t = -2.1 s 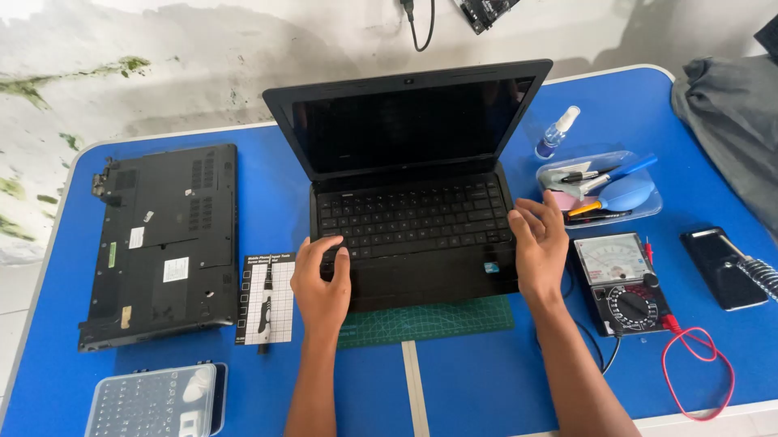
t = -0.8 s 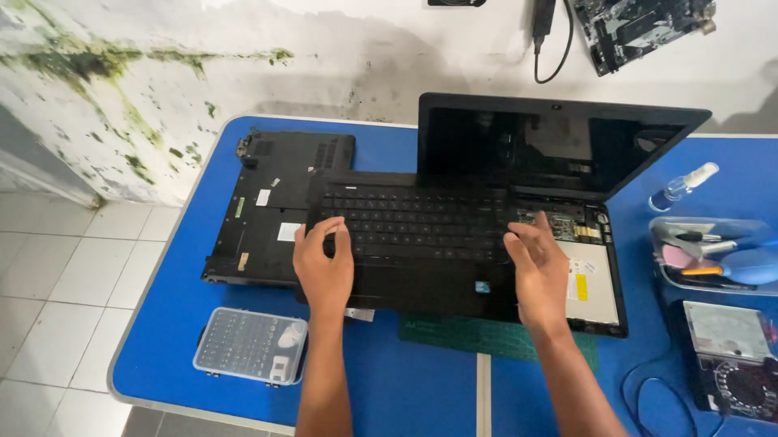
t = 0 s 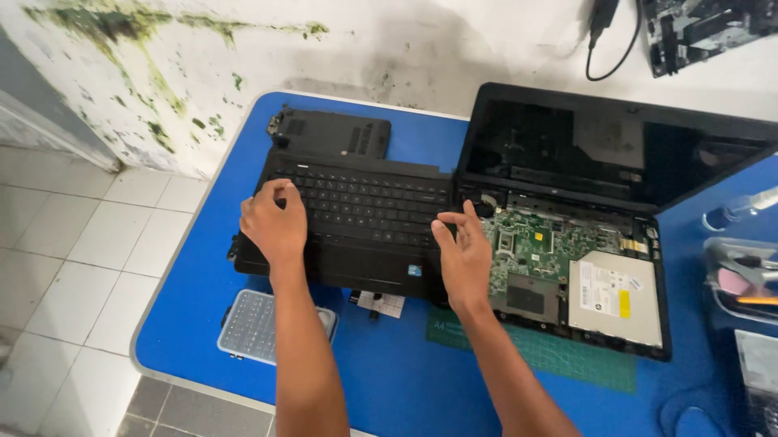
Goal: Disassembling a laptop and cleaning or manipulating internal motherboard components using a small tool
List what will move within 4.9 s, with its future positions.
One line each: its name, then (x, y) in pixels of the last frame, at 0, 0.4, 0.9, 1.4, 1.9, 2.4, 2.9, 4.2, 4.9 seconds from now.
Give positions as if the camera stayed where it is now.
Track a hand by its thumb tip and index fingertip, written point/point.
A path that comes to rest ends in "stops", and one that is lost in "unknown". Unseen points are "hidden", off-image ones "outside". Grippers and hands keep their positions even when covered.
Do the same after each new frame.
black keyboard top cover: (353, 226) (345, 222) (340, 223) (334, 223) (325, 219) stops
pink cleaning brush: (735, 282) (735, 282) (735, 282) (735, 282) (735, 282) (735, 282) (735, 282) (735, 282) (671, 262)
left hand: (288, 192)/(291, 188) (278, 194)/(282, 190) (290, 199)/(289, 193) (338, 199)/(331, 192) (393, 212)/(383, 196) (489, 251)/(487, 235) (570, 285)/(573, 272) (656, 287)/(666, 274) (654, 269)/(657, 260)
right hand: (434, 223)/(436, 218) (410, 219)/(414, 217) (406, 220)/(411, 216) (405, 221)/(413, 214) (405, 218)/(410, 215) (502, 245)/(493, 236) (609, 282)/(609, 276) (745, 284)/(742, 275) (654, 288)/(651, 272)

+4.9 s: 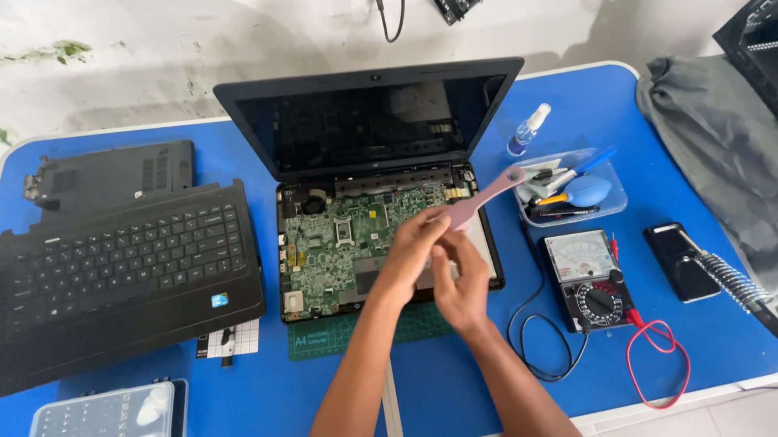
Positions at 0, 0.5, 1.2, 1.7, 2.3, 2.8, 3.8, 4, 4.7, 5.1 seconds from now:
pink cleaning brush: (477, 202) (396, 242) (426, 191) (413, 209) (437, 196) (498, 184) (441, 214) (436, 217) (452, 196) (468, 191)
left hand: (447, 220)/(454, 208) (377, 245)/(381, 228) (468, 346)/(472, 345) (415, 258)/(424, 248) (380, 242)/(383, 233) (381, 249)/(383, 233) (392, 251)/(385, 243) (391, 249)/(382, 247) (400, 253)/(395, 237) (397, 262)/(395, 239)
right hand: (447, 240)/(442, 225) (428, 253)/(416, 229) (433, 197)/(438, 221) (412, 219)/(429, 220) (423, 215)/(443, 220) (478, 196)/(455, 199) (422, 226)/(414, 234) (415, 228)/(410, 240) (452, 209)/(451, 203) (467, 201)/(462, 214)

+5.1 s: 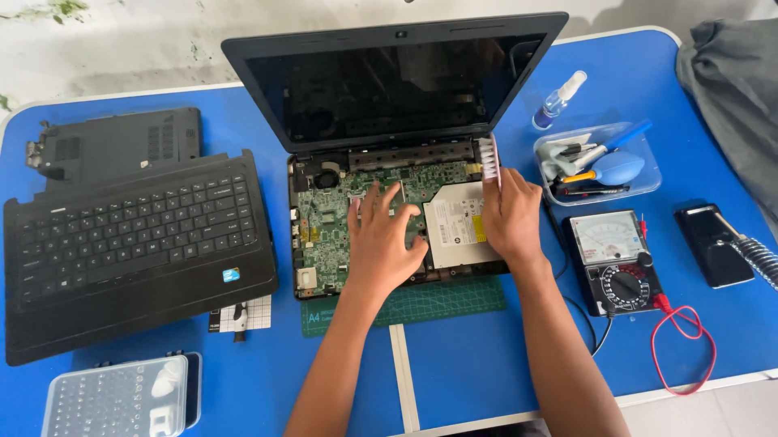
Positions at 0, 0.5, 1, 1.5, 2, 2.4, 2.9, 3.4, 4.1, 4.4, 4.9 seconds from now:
pink cleaning brush: (491, 166) (490, 167) (488, 168) (425, 201) (411, 192) (473, 165) (456, 183) (465, 182) (471, 185) (445, 197) (472, 187)
silver optical disc drive: (464, 225) (464, 225) (464, 225) (478, 218) (481, 220) (518, 216) (524, 214) (529, 213) (536, 215) (535, 216) (545, 217)
left hand: (416, 240)/(415, 216) (421, 238)/(418, 211) (423, 236)/(417, 208) (407, 242)/(399, 211) (408, 247)/(401, 215) (408, 245)/(402, 216) (430, 237)/(411, 206) (423, 233)/(410, 205) (426, 239)/(420, 209) (445, 288)/(433, 247) (443, 289)/(432, 245)
right hand: (494, 176)/(488, 190) (490, 174)/(482, 189) (492, 175)/(481, 193) (428, 234)/(442, 206) (427, 237)/(430, 201) (479, 212)/(488, 191) (462, 216)/(473, 204) (474, 212)/(483, 203) (477, 209)/(489, 205) (455, 216)/(464, 212) (495, 214)/(493, 207)

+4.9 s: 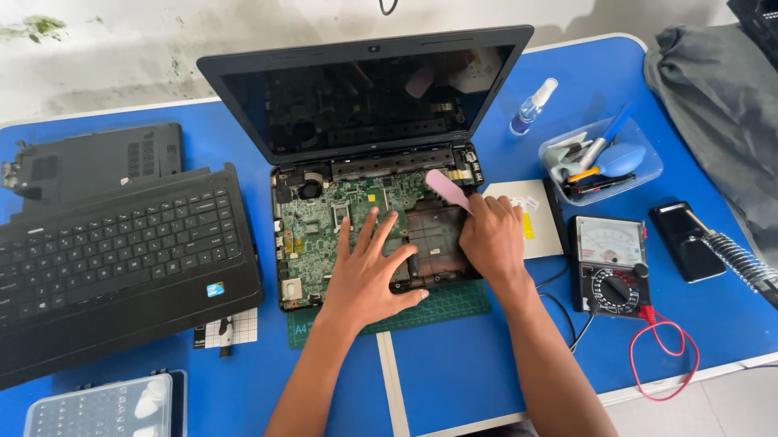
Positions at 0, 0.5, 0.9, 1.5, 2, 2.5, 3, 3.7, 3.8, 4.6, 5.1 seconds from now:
pink cleaning brush: (452, 193) (454, 197) (452, 200) (413, 220) (390, 223) (360, 222) (392, 206) (379, 216) (376, 217) (365, 221) (349, 231)
left hand: (426, 295)/(414, 251) (426, 293)/(414, 251) (423, 293)/(414, 252) (427, 287)/(412, 247) (347, 230)/(333, 204) (320, 225)/(311, 199) (295, 224)/(296, 204) (311, 224)/(312, 212) (322, 228)/(321, 216) (315, 230)/(313, 207) (304, 228)/(307, 209)
right hand: (475, 219)/(473, 212) (480, 214)/(475, 214) (470, 218)/(472, 216) (410, 233)/(428, 221) (397, 226)/(410, 228) (367, 235)/(370, 217) (393, 217)/(407, 208) (386, 230)/(385, 205) (380, 235)/(379, 210) (369, 232)/(376, 218) (355, 240)/(359, 224)

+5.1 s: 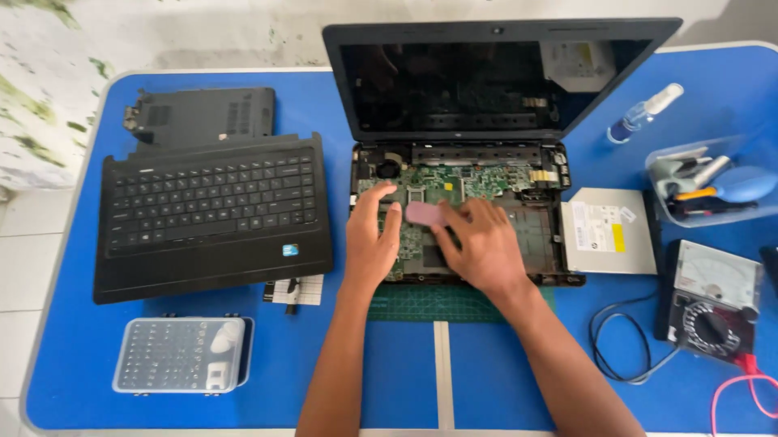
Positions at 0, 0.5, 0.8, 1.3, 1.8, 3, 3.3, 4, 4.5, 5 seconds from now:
pink cleaning brush: (430, 216) (435, 227) (449, 215) (423, 238) (416, 246) (468, 205) (480, 199) (531, 187) (518, 206) (525, 200)
left hand: (391, 206)/(395, 188) (395, 205)/(400, 192) (381, 204)/(393, 191) (381, 205)/(386, 193) (369, 202)/(375, 189) (413, 223)/(407, 201) (413, 224)/(407, 201) (449, 238)/(452, 225) (534, 233)/(534, 216) (549, 233)/(548, 216)
right hand: (436, 226)/(442, 211) (444, 236)/(446, 222) (451, 228)/(456, 212) (432, 246)/(436, 237) (423, 255)/(426, 243) (464, 219)/(477, 197) (479, 214)/(491, 192) (526, 195)/(533, 180) (515, 207)/(512, 194) (525, 206)/(522, 195)

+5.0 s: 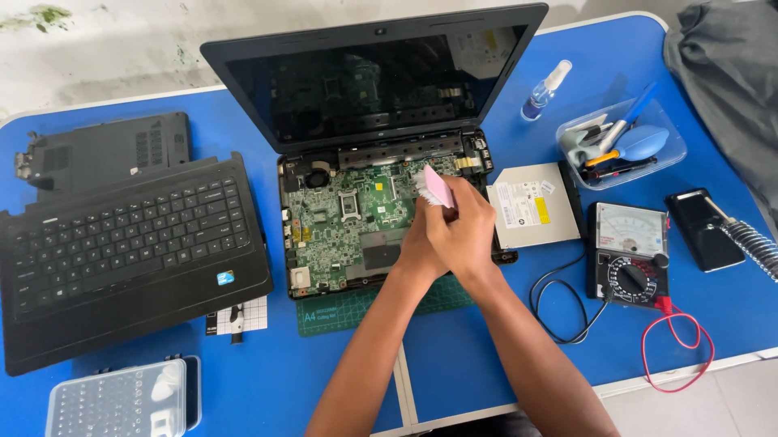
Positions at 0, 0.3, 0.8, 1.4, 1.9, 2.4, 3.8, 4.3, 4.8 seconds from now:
pink cleaning brush: (438, 191) (444, 188) (446, 185) (428, 178) (443, 171) (444, 177) (451, 161) (462, 162) (441, 170)
left hand: (471, 217)/(469, 201) (479, 219)/(477, 204) (472, 230)/(470, 213) (373, 232)/(375, 219) (440, 234)/(440, 215) (379, 212)/(381, 205) (339, 227)/(338, 212) stops
right hand: (439, 196)/(434, 186) (448, 196)/(441, 184) (445, 191)/(443, 179) (419, 195)/(432, 172) (428, 186)/(446, 164) (443, 186)/(454, 179) (457, 181)/(460, 169) (467, 179)/(471, 170) (446, 189)/(452, 179)

